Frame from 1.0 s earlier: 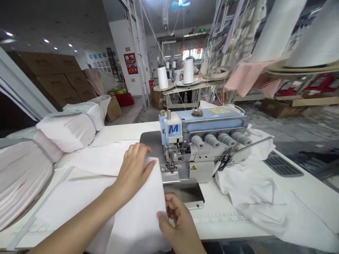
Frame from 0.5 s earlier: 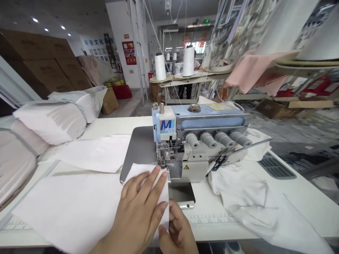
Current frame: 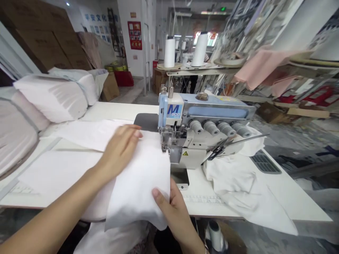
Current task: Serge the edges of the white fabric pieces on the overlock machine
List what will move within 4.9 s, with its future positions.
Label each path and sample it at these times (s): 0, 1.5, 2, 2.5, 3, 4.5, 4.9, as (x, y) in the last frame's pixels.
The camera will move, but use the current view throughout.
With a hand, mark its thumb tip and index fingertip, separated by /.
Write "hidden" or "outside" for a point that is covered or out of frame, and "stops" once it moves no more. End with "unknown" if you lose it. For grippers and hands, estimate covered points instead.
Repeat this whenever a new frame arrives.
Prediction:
white rounded fabric piece: (140, 180) (145, 199) (144, 193) (134, 208) (141, 168) (144, 153) (140, 135)
left hand: (136, 137)/(140, 142) (125, 222)/(137, 211) (120, 251)/(128, 239) unknown
right hand: (156, 190)/(156, 174) outside (154, 251)/(150, 241) outside/(136, 252) (134, 204)/(123, 203) (160, 174)/(153, 188) (160, 179)/(152, 180)

